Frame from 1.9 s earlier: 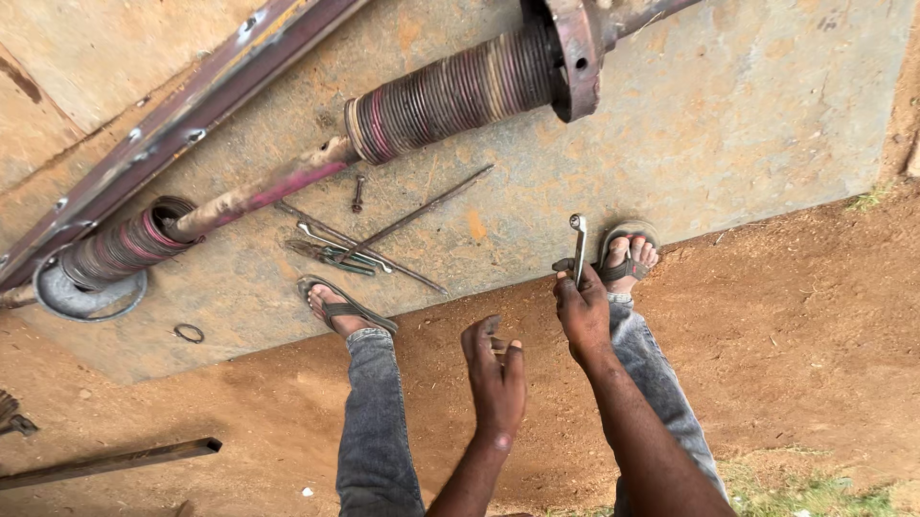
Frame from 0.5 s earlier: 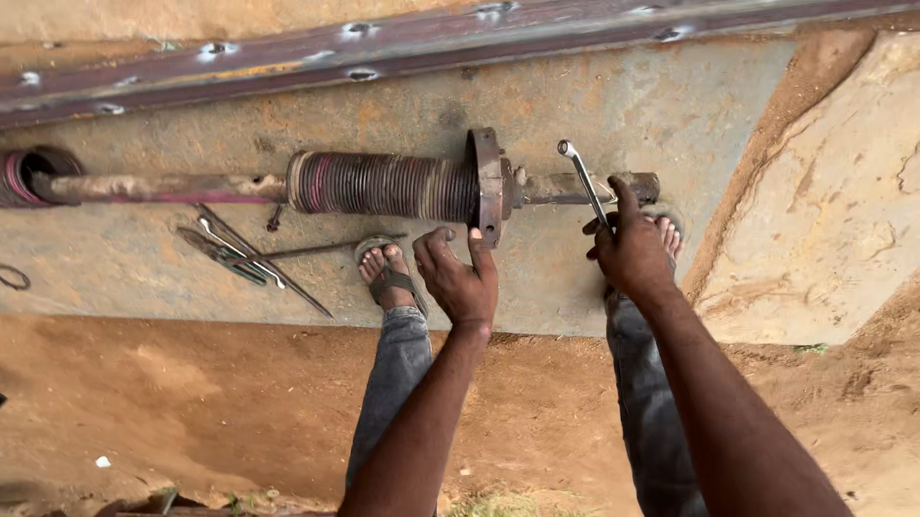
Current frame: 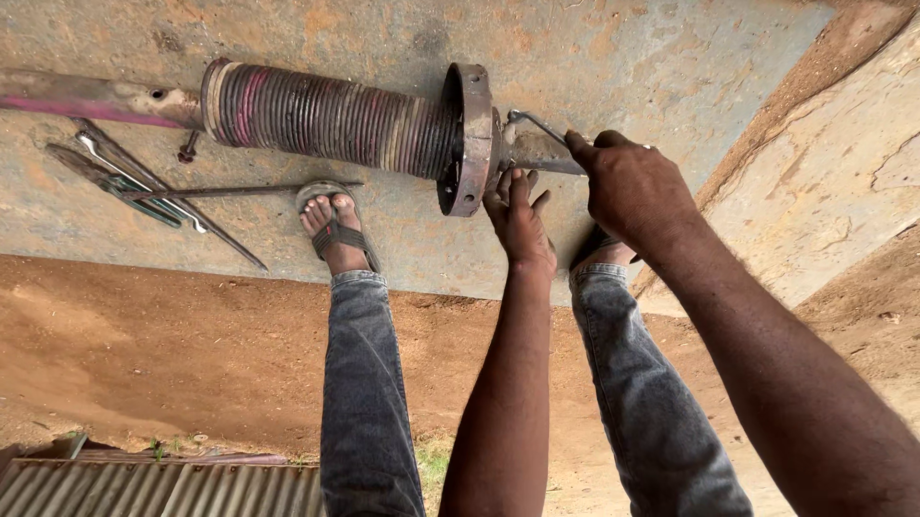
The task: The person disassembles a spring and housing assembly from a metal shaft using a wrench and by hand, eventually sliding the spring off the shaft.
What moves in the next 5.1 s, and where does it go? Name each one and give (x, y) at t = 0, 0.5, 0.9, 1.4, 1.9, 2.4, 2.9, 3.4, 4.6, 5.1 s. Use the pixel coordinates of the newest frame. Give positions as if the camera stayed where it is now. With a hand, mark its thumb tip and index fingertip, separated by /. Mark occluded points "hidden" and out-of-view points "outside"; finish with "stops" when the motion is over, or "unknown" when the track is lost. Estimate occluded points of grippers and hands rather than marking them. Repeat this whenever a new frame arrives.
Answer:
silver ring wrench: (553, 134) (538, 129) (546, 132) (593, 108) (515, 394) (554, 353) (618, 299) (567, 168) (527, 167) (571, 122)
metal shaft with coil spring and housing: (328, 119) (328, 119) (328, 119) (328, 119) (328, 119) (328, 119) (328, 119) (328, 119) (328, 119) (353, 128)
left hand: (518, 175)/(501, 172) (516, 151)/(518, 146) (514, 154)/(511, 147) (537, 192)/(531, 185) (492, 385)/(452, 345) (534, 387)/(519, 383) (520, 359)/(514, 342) (526, 358)/(522, 345) (502, 326)/(479, 299) (517, 181)/(480, 131)
right hand: (610, 176)/(571, 131) (572, 177)/(555, 144) (586, 165)/(559, 128) (618, 143)/(616, 115) (523, 402)/(525, 391) (571, 344)/(586, 313) (627, 297)/(607, 284) (591, 189)/(589, 156) (564, 188)/(541, 151) (599, 137)/(553, 113)

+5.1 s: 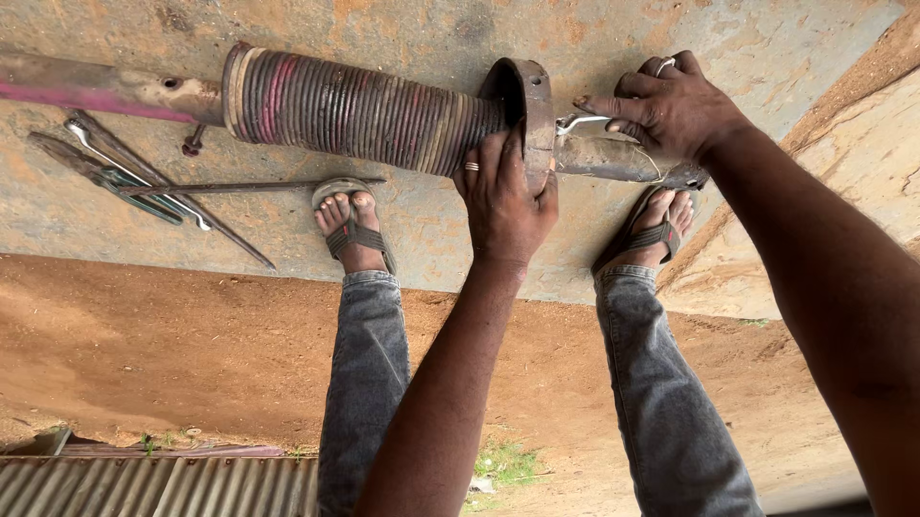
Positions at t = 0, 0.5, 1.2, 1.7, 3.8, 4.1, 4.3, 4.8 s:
silver ring wrench: (597, 116) (655, 51) (583, 175) (568, 170) hidden (742, 169) (706, 169) (709, 207)
metal shaft with coil spring and housing: (359, 112) (365, 147) (387, 139) (379, 126) hidden hidden hidden (393, 162)
left hand: (547, 179)/(516, 126) (512, 247)/(484, 205) (540, 204)/(512, 162) (548, 205)/(566, 193) unknown
right hand: (623, 133)/(580, 106) (654, 56)/(653, 43) (615, 204)/(596, 163) (578, 211)/(593, 190) (692, 210)/(655, 192) (689, 178)/(640, 154) (647, 172)/(651, 161) (643, 210)/(656, 200)

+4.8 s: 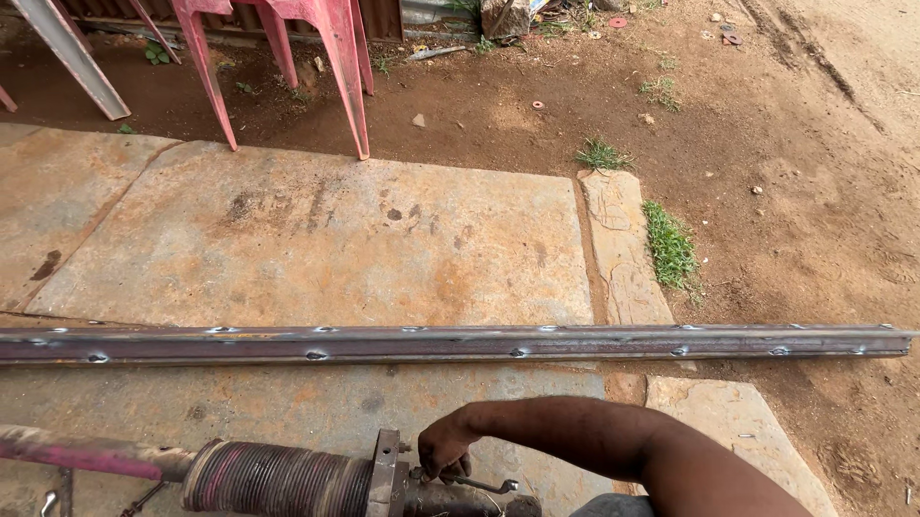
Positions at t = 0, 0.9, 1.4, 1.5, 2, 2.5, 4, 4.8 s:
silver ring wrench: (469, 481) (469, 489) (479, 443) (480, 431) (472, 442) (471, 448) (475, 460) (427, 446)
metal shaft with coil spring and housing: (280, 481) (268, 497) (291, 429) (289, 427) (281, 455) (282, 453) (282, 462) (281, 467)
left hand: (409, 496)/(413, 490) (403, 498)/(409, 494) (410, 474)/(415, 476) (411, 470)/(415, 468) (405, 491)/(411, 491) (404, 494)/(407, 493) (409, 507)/(421, 505) (410, 507)/(419, 500)
right hand: (426, 481)/(439, 485) (421, 484)/(425, 488) (424, 429)/(446, 435) (428, 425)/(440, 427) (433, 443)/(421, 446) (429, 441)/(432, 440) (424, 452)/(437, 458) (429, 452)/(427, 449)

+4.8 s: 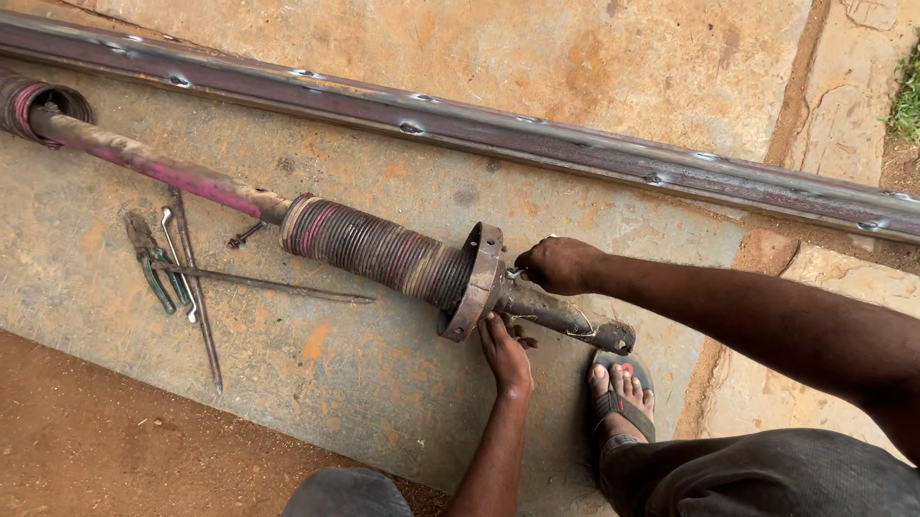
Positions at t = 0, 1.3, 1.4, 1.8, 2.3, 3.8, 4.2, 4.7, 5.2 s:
silver ring wrench: (523, 269) (573, 301) (576, 295) (570, 300) (574, 299) (517, 271) (561, 297) (550, 296) (560, 291)
right hand: (524, 275)/(522, 270) (514, 279)/(520, 286) (518, 285)/(521, 285) (517, 279)/(525, 289) (521, 283)/(521, 281) (521, 279)/(525, 271) (508, 271)/(519, 281) (502, 271)/(515, 284) (508, 278)/(511, 273)

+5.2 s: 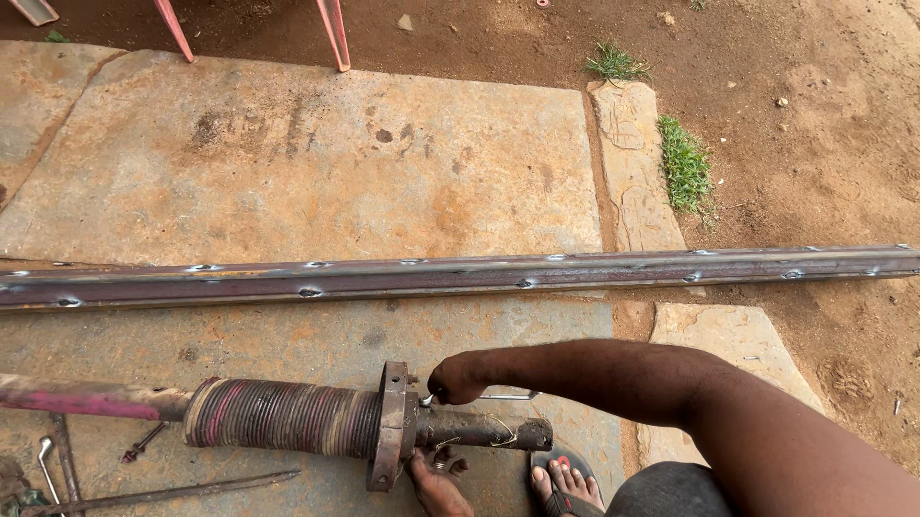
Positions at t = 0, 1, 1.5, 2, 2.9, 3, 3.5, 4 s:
silver ring wrench: (486, 398) (485, 407) (431, 403) (487, 400) (481, 412) (483, 409) (485, 404) (494, 384)
left hand: (417, 445)/(432, 439) (416, 466)/(426, 452) (414, 464)/(414, 454) (415, 454)/(415, 449) stops
right hand: (435, 401)/(438, 395) (435, 415)/(433, 406) (434, 414)/(429, 406) (430, 411)/(435, 410) (421, 406)/(431, 413) (424, 404)/(436, 416) (430, 406)/(440, 410) (434, 374)/(437, 371)

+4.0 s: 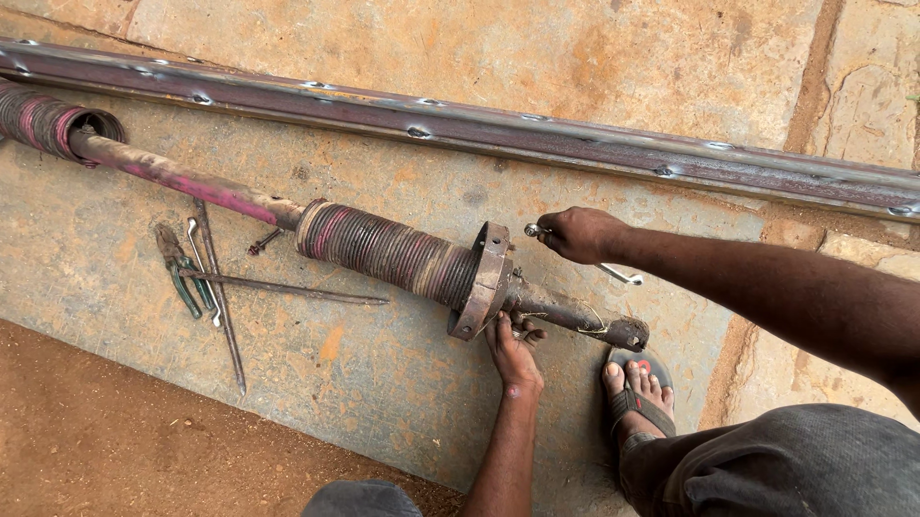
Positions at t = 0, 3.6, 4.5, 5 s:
silver ring wrench: (601, 267) (624, 284) stops
metal shaft with coil spring and housing: (385, 251) (421, 233) (417, 239) (426, 241)
long rusty bolt: hidden hidden (543, 309) (591, 347)
left hand: (500, 312)/(508, 308) (507, 260)/(510, 256) (531, 302)/(540, 301) (563, 364)/(571, 380)
right hand: (541, 242)/(543, 238) (521, 263)/(517, 250) (634, 340)/(640, 308) (643, 336)/(661, 301)

